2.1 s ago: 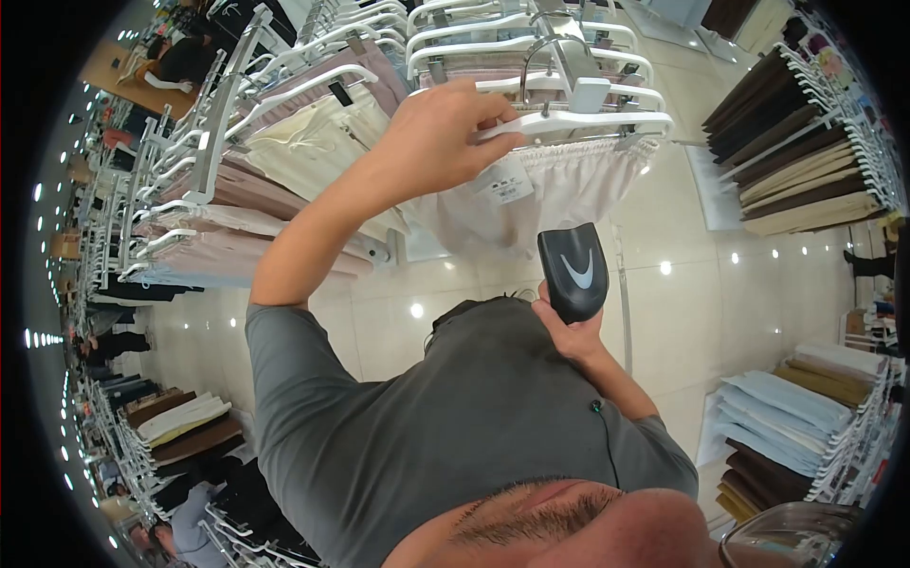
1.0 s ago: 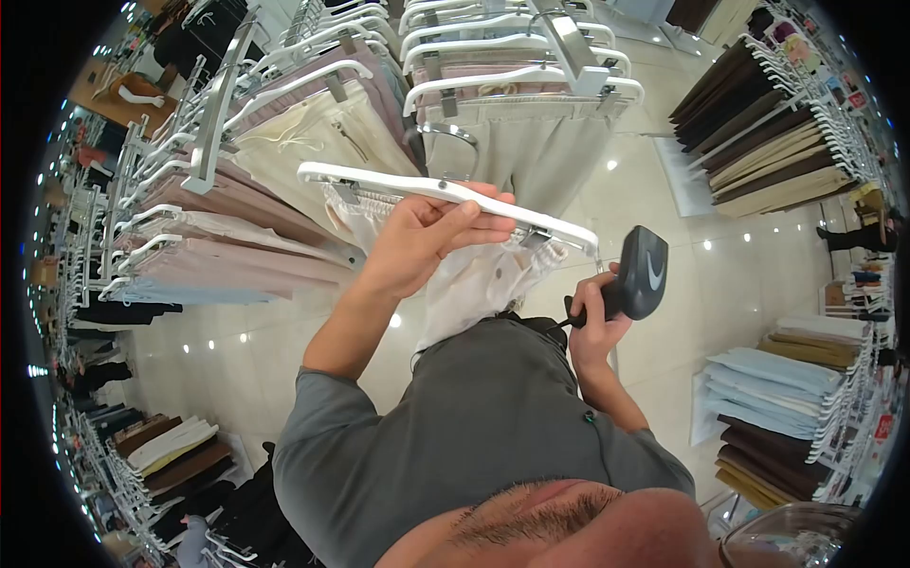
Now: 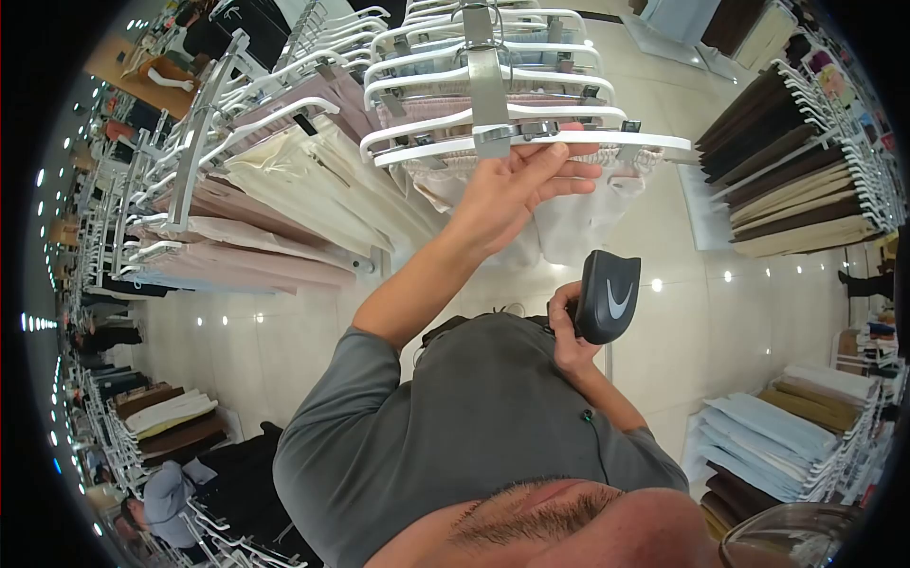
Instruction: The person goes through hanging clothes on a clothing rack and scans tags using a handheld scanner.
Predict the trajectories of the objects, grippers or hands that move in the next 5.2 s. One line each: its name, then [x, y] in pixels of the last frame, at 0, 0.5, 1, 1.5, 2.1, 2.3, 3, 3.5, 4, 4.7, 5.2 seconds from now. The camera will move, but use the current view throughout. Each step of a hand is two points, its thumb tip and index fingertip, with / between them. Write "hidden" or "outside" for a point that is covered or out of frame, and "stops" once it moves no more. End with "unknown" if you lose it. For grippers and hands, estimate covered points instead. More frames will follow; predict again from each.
black handheld barcode scanner: [607, 295] [602, 278] [535, 274] [407, 277] [325, 283] [321, 289] [349, 325] [296, 317] [246, 314] [211, 316] [212, 317]
off-white drawstring pants on hanger: [547, 206] [521, 219] [508, 218] stops
left hand: [556, 146]/[580, 135] [531, 151]/[546, 141] [485, 246]/[499, 239] [372, 284]/[383, 278] [305, 305]/[315, 292] [308, 309]/[318, 293] [328, 338]/[336, 330] [277, 324]/[283, 314] [221, 298]/[222, 289] [138, 263]/[133, 258] [141, 257]/[135, 257]
right hand: [558, 307]/[565, 296] [557, 294]/[559, 290] [493, 295]/[496, 275] [380, 310]/[374, 289] [307, 313]/[307, 288] [305, 316]/[305, 304] [335, 345]/[332, 337] [286, 335]/[284, 323] [243, 333]/[241, 321] [210, 331]/[207, 315] [212, 332]/[208, 314]

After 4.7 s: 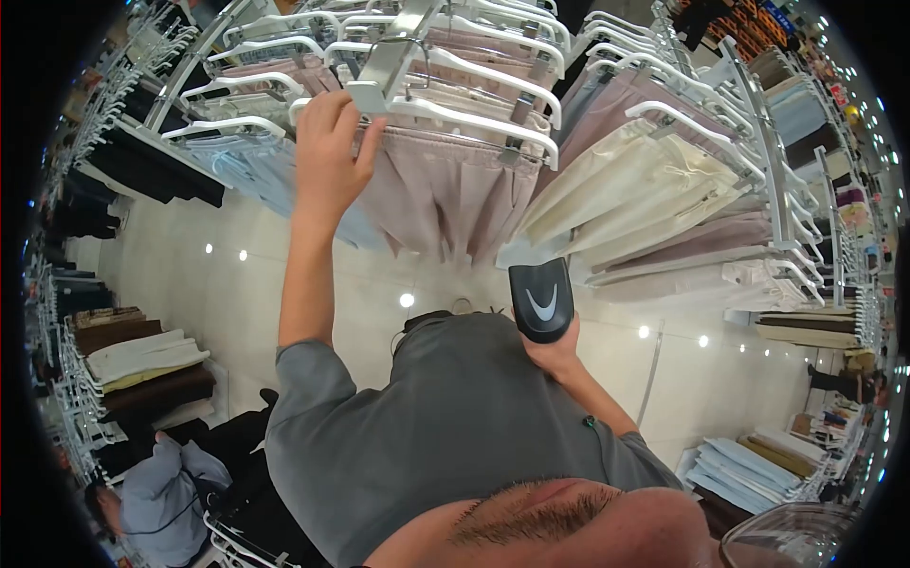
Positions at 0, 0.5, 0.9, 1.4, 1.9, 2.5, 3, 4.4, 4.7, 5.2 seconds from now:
black handheld barcode scanner: [542, 298] [526, 297] [529, 305] [587, 312] [620, 312] [648, 298] [646, 291] [637, 278] [614, 274] [536, 263]
dusty pink pants on hanger: [441, 192] [442, 190] [474, 212] [575, 257] [627, 255] [652, 233] [645, 231] [634, 229] stops
left hand: [377, 120]/[371, 101] [368, 111]/[362, 103] [452, 139]/[456, 121] [612, 204]/[630, 191] [684, 213]/[693, 205] [732, 198]/[740, 190] [716, 196]/[723, 185] [597, 219]/[601, 203] [560, 226]/[566, 216] [462, 215]/[468, 206]
right hand: [515, 319]/[526, 294] [507, 319]/[514, 291] [514, 329]/[522, 289] [575, 343]/[586, 292] [609, 339]/[625, 296] [636, 319]/[650, 290] [636, 312]/[647, 282] [613, 288]/[615, 282] [586, 283]/[588, 279] [503, 275]/[509, 273]

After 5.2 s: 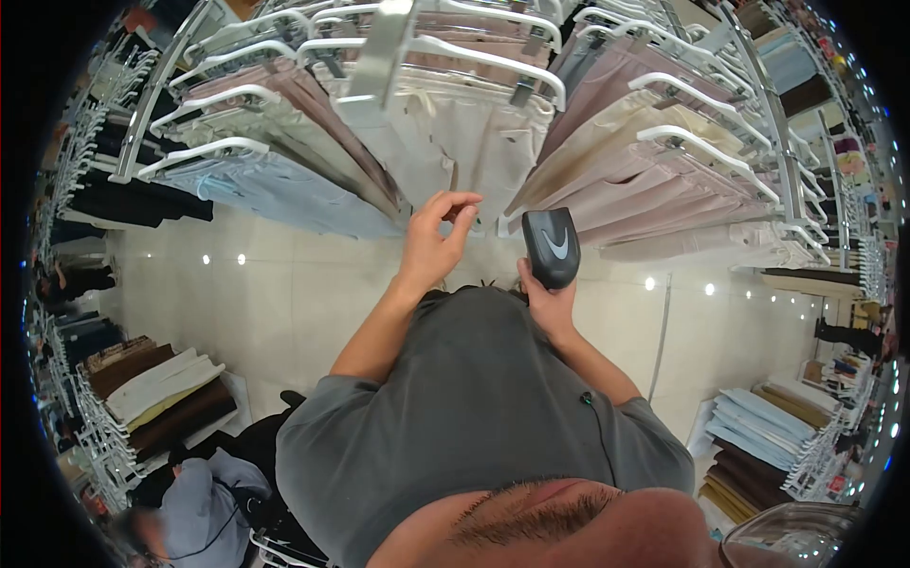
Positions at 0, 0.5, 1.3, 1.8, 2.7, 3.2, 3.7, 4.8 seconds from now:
black handheld barcode scanner: [550, 247] [487, 245] [470, 259] [445, 261] [452, 263] [526, 281] [554, 284] [492, 270]
light blue pants on hanger: [277, 193] [277, 193] [277, 193] [281, 179] [360, 215] [433, 226] [462, 206] [432, 179]
left hand: [472, 209]/[476, 200] [382, 209]/[389, 200] [181, 199]/[170, 193] [179, 160]/[166, 152] [264, 180]/[248, 156] [372, 172]/[335, 158] [445, 151]/[426, 127] [364, 107]/[360, 91]
right hand: [519, 263]/[524, 260] [451, 261]/[459, 258] [439, 277]/[447, 269] [417, 280]/[423, 280] [421, 283]/[427, 277] [484, 283]/[495, 276] [513, 282]/[523, 277] [455, 279]/[464, 270]

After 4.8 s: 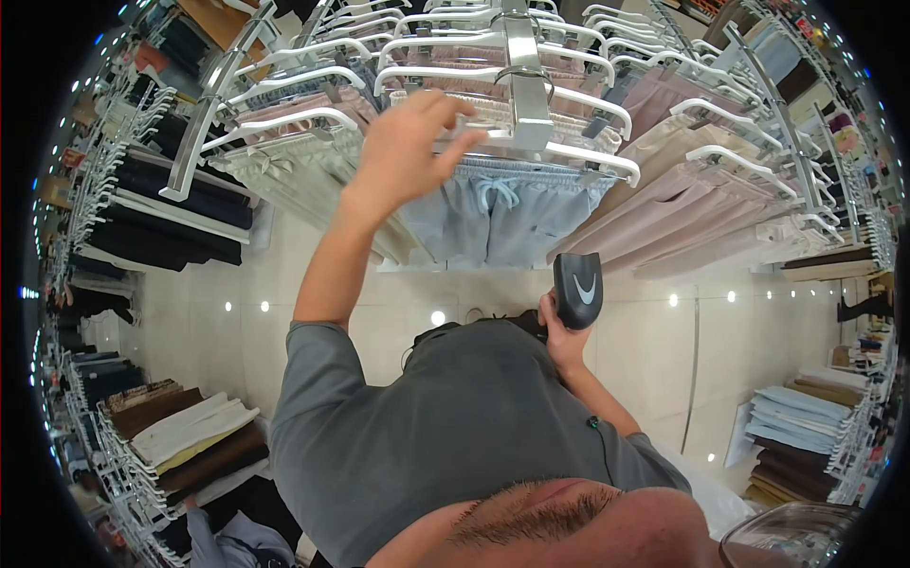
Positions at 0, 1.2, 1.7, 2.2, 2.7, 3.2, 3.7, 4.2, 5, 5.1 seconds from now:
black handheld barcode scanner: [577, 288] [542, 274] [491, 281] [437, 299] [378, 313] [373, 316] [383, 318] [485, 321] [588, 325] [591, 324]
light blue pants on hanger: [498, 210] [494, 217] [494, 217] [494, 217] [494, 217] [494, 217] [494, 217] [494, 217] [518, 208] [520, 209]
off-white drawstring pants on hanger: [498, 116] [546, 122] [477, 159] [365, 219] [311, 232] [303, 224] [317, 219] stops
left hand: [474, 134]/[468, 118] [468, 88]/[455, 75] [443, 139]/[433, 131] [317, 180]/[307, 167] [222, 184]/[208, 182] [213, 188]/[203, 182] [204, 202]/[201, 198] [411, 238]/[423, 223] [523, 198]/[505, 150] [518, 195]/[501, 148]
right hand: [543, 301]/[551, 291] [529, 301]/[529, 274] [473, 312]/[474, 286] [429, 324]/[423, 307] [373, 335]/[364, 322] [368, 337]/[359, 323] [379, 341]/[369, 320] [472, 346]/[469, 320] [571, 352]/[569, 330] [577, 351]/[574, 328]

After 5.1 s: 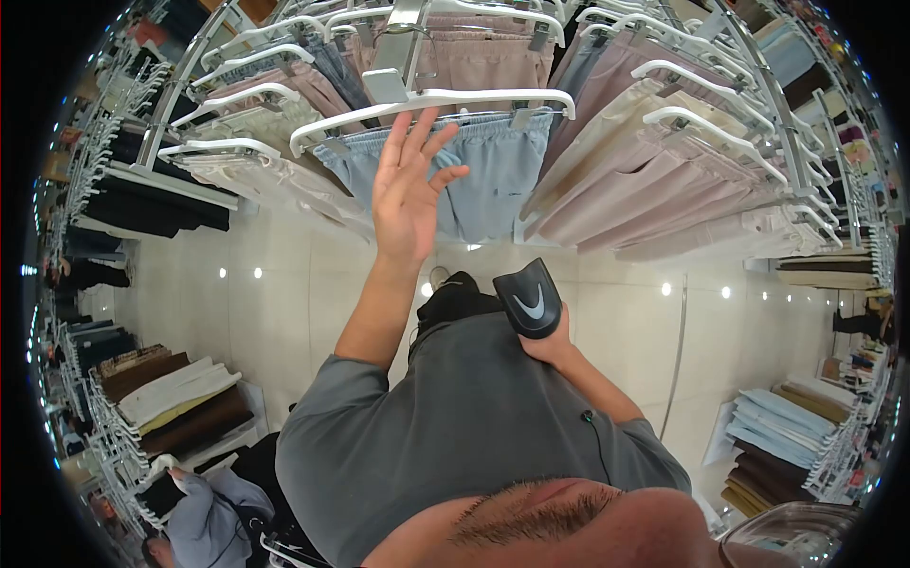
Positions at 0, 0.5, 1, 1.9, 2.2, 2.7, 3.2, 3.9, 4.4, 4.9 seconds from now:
black handheld barcode scanner: [529, 298] [526, 292] [519, 265] [509, 239] [497, 237] [485, 234] [495, 239] [531, 242] [618, 280] [692, 290]
light blue pants on hanger: [466, 176] [470, 171] [466, 155] [462, 137] [465, 142] [469, 140] [470, 141] [487, 164] [545, 204] [631, 223]
left hand: [415, 155]/[412, 110] [411, 123]/[417, 89] [403, 88]/[418, 64] [397, 78]/[420, 49] [404, 87]/[419, 62] [395, 84]/[420, 66] [428, 87]/[440, 67] [443, 86]/[457, 83] [603, 156]/[606, 147] [699, 197]/[702, 191]
right hand: [512, 326]/[510, 301] [514, 314]/[517, 296] [507, 286]/[511, 267] [488, 260]/[492, 239] [478, 256]/[483, 236] [467, 254]/[470, 235] [478, 263]/[479, 234] [517, 264]/[526, 233] [597, 303]/[615, 259] [678, 309]/[689, 281]

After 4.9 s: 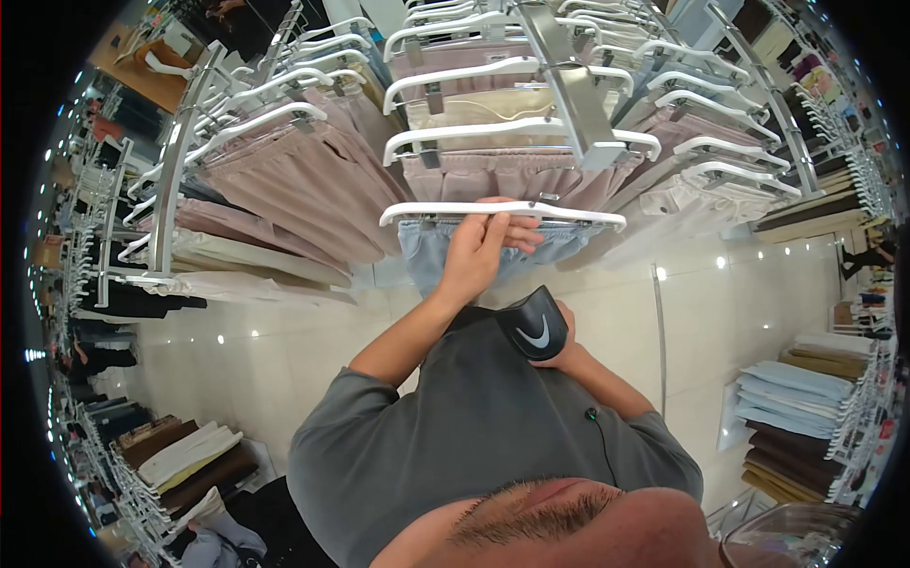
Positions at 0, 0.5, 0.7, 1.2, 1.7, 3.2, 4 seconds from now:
black handheld barcode scanner: [533, 324] [566, 308] [562, 303] [557, 302] [553, 300] [440, 307] [357, 313]
dusty pink pants on hanger: [512, 179] [512, 179] [512, 179] [512, 179] [508, 156] [355, 226] [295, 223]
light blue pants on hanger: [498, 248] [551, 215] [542, 220] [518, 230] stops
left hand: [503, 214]/[515, 202] [556, 154]/[580, 151] [518, 172]/[538, 162] [452, 191]/[464, 198] [458, 144]/[453, 132] [250, 209]/[258, 208] [189, 207]/[198, 201]
right hand: [517, 349]/[524, 315] [547, 341]/[556, 292] [549, 335]/[555, 285] [548, 345]/[552, 287] [547, 332]/[547, 282] [447, 339]/[435, 288] [358, 340]/[348, 302]

